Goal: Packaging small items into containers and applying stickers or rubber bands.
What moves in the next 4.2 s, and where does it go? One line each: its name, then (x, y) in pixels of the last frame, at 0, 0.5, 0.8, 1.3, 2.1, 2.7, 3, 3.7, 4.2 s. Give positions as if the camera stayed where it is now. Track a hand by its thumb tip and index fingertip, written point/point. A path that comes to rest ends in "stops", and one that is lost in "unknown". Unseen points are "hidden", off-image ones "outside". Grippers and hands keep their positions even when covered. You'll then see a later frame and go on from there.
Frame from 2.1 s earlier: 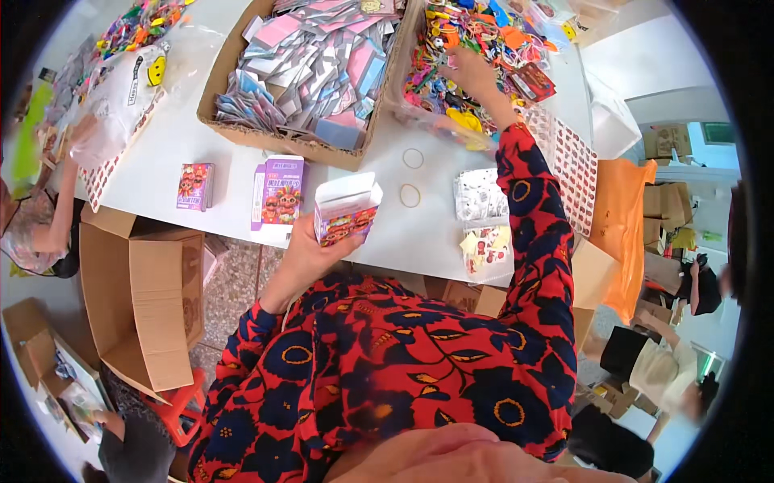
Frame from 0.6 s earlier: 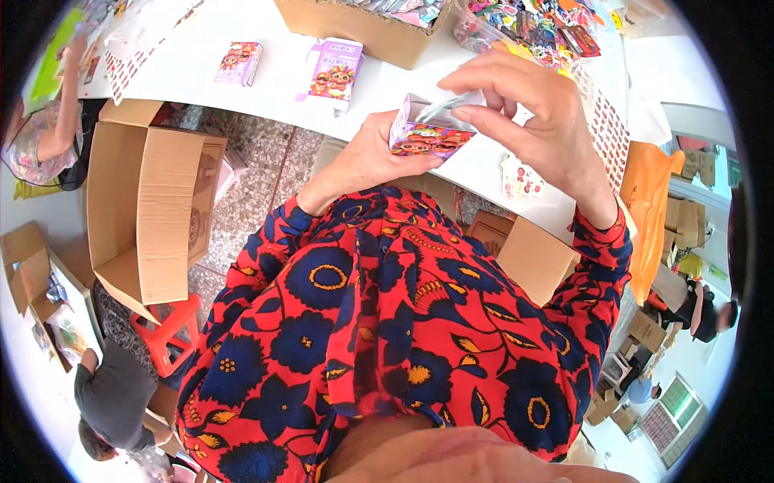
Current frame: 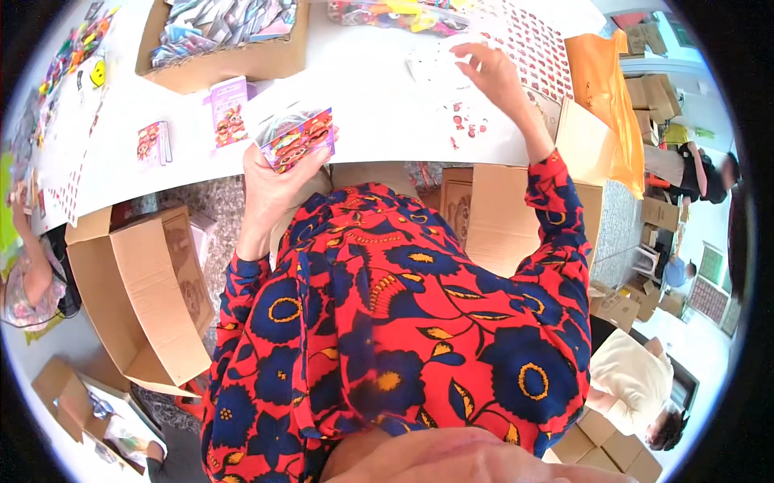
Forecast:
purple cartoon box: (296, 138) (322, 134) (329, 135) (326, 135) (338, 135) (337, 135) (344, 133) (364, 130) (335, 127)
bag of black-and-white stickers: (438, 68) (434, 71) (435, 68) (428, 68) (418, 51) stops
bag of red cartoon stickers: (467, 124) (467, 124) (467, 124) (431, 134) (413, 110) stops
small sticker: hidden hidden hidden hidden hidden (452, 32) (465, 39) (392, 111) hidden
left hand: (325, 149)/(318, 121) (347, 150)/(338, 120) (352, 151)/(341, 119) (350, 152)/(341, 125) (358, 154)/(351, 127) (357, 153)/(349, 129) (361, 150)/(354, 129) (374, 150)/(374, 121) (352, 146)/(347, 123)
right hand: (460, 64)/(455, 51) (434, 84)/(436, 69) (439, 85)/(441, 71) (393, 82)/(404, 72) (450, 41)/(453, 29) (443, 41)/(446, 39) (466, 43)/(466, 39) (404, 108)/(403, 103) (433, 72)/(424, 64)

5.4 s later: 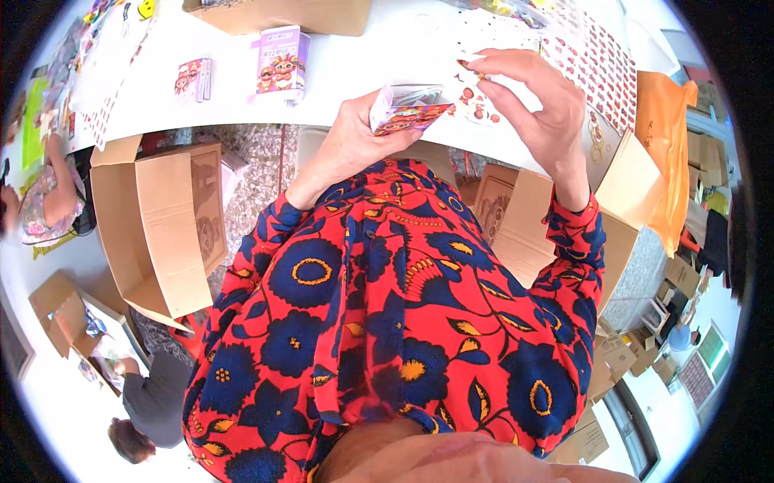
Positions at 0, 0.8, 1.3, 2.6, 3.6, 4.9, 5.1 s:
purple cartoon box: (410, 111) (382, 104) (377, 107) (374, 167) (370, 178) (368, 194) (369, 194)
left hand: (417, 134)/(418, 109) (414, 134)/(417, 103) (414, 128)/(417, 98) (361, 161)/(361, 136) (362, 163)/(366, 152) (361, 170)/(369, 164) (358, 178)/(365, 163)
right hand: (484, 81)/(476, 65) (452, 85)/(444, 49) (417, 113)/(414, 68) (404, 155)/(393, 135) (405, 167)/(392, 152) (411, 183)/(394, 166) (411, 192)/(393, 168)

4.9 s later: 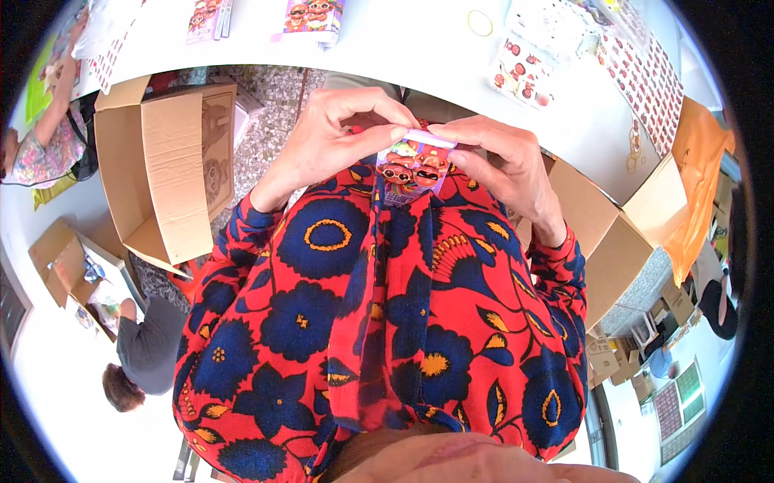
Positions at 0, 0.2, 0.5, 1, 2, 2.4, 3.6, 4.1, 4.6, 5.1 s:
purple cartoon box: (414, 164) (414, 164) (412, 162) (406, 155) (181, 13) (201, 7) (189, 14) stops
purple cartoon box: (311, 13) (311, 13) (311, 13) (311, 13) (311, 13) (311, 13) outside (340, 40) (456, 41) (420, 10)
left hand: (400, 131)/(409, 126) (395, 140)/(405, 124) (391, 152)/(400, 125) (393, 149)/(404, 132) (204, 13)/(173, 16) (223, 12)/(189, 12) (326, 2)/outside (332, 48)/(396, 9) (451, 89)/(411, 2) (446, 57)/outside
right hand: (453, 154)/(437, 132) (451, 164)/(436, 134) (449, 165)/(440, 129) (444, 166)/(434, 140) (394, 43)/(381, 37) (413, 55)/(401, 49) (416, 53)/(404, 46) (450, 12)/outside (472, 10)/(465, 3) (447, 45)/(464, 3)

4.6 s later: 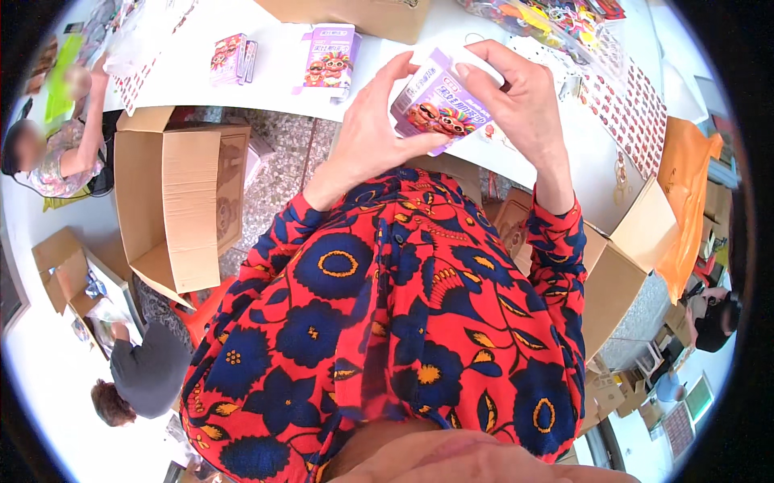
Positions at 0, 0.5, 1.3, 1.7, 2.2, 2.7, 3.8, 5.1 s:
purple cartoon box: (444, 103) (423, 80) (414, 104) (415, 98) (416, 99) (426, 127) (424, 147) (421, 195)
left hand: (445, 141)/(411, 63) (441, 113)/(393, 54) (431, 114)/(395, 67) (435, 113)/(398, 63) (443, 122)/(375, 53) (421, 123)/(409, 94) (417, 144)/(413, 113) (406, 175)/(414, 140)
right hand: (461, 70)/(456, 64) (440, 103)/(454, 65) (431, 112)/(440, 95) (411, 67)/(428, 14) (421, 100)/(419, 47) (442, 105)/(431, 53) (442, 109)/(431, 102) (448, 175)/(436, 153)

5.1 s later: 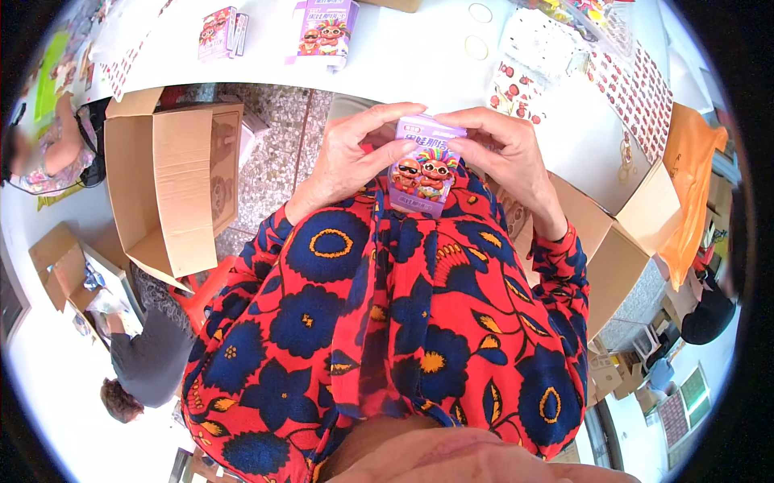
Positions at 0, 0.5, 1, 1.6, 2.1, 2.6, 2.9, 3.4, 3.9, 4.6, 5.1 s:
purple cartoon box: (424, 167) (424, 172) (428, 169) (431, 104) (427, 87) (434, 75) (428, 71) (434, 66) (384, 41) (329, 44) (330, 42)
left hand: (409, 145)/(418, 109) (411, 148)/(419, 119) (413, 149)/(412, 120) (438, 146)/(403, 56) (416, 109)/(412, 42) (412, 80)/(412, 29) (430, 97)/(429, 54) (434, 85)/(439, 55) (397, 66)/(392, 36) (341, 65)/(338, 43) (341, 62)/(341, 40)
right hand: (454, 146)/(441, 122) (450, 148)/(434, 124) (451, 146)/(429, 127) (460, 101)/(453, 60) (447, 93)/(441, 49) (461, 92)/(453, 59) (438, 93)/(434, 69) (447, 71)/(452, 46) (439, 33)/(426, 10) outside outside

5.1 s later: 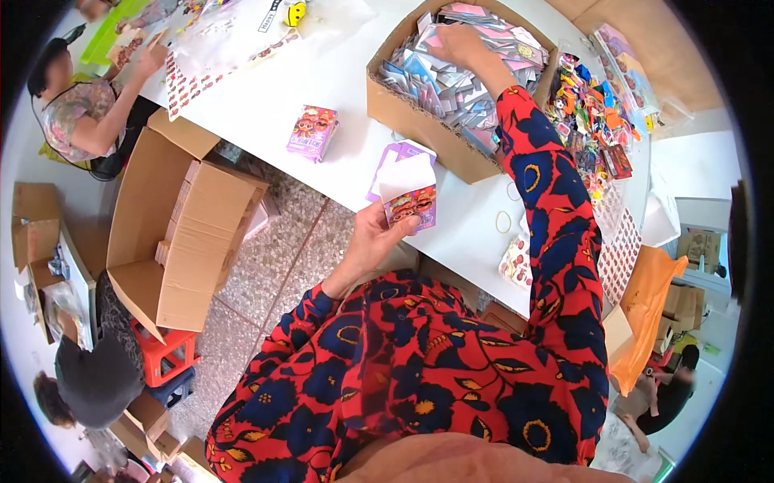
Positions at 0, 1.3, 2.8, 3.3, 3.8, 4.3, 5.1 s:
purple cartoon box: (409, 199) (466, 230) (453, 216) (462, 220) (487, 213) (492, 230) (489, 242)
blue and pink foil packet: (432, 41) (514, 222) hidden hidden hidden hidden hidden
dark plastic keychain: hidden hidden (579, 141) (588, 147) (577, 166) (528, 216) hidden
left hand: (415, 222)/(415, 198) (460, 253)/(466, 222) (451, 241)/(454, 223) (459, 242)/(462, 222) (483, 233)/(487, 213) (487, 249)/(493, 225) (481, 253)/(485, 232)
right hand: (426, 52)/(439, 39) (544, 218)/(537, 204) (581, 147)/(583, 135) (598, 142)/(598, 140) (596, 169)/(592, 162) (550, 218)/(548, 211) (505, 258)/(496, 235)

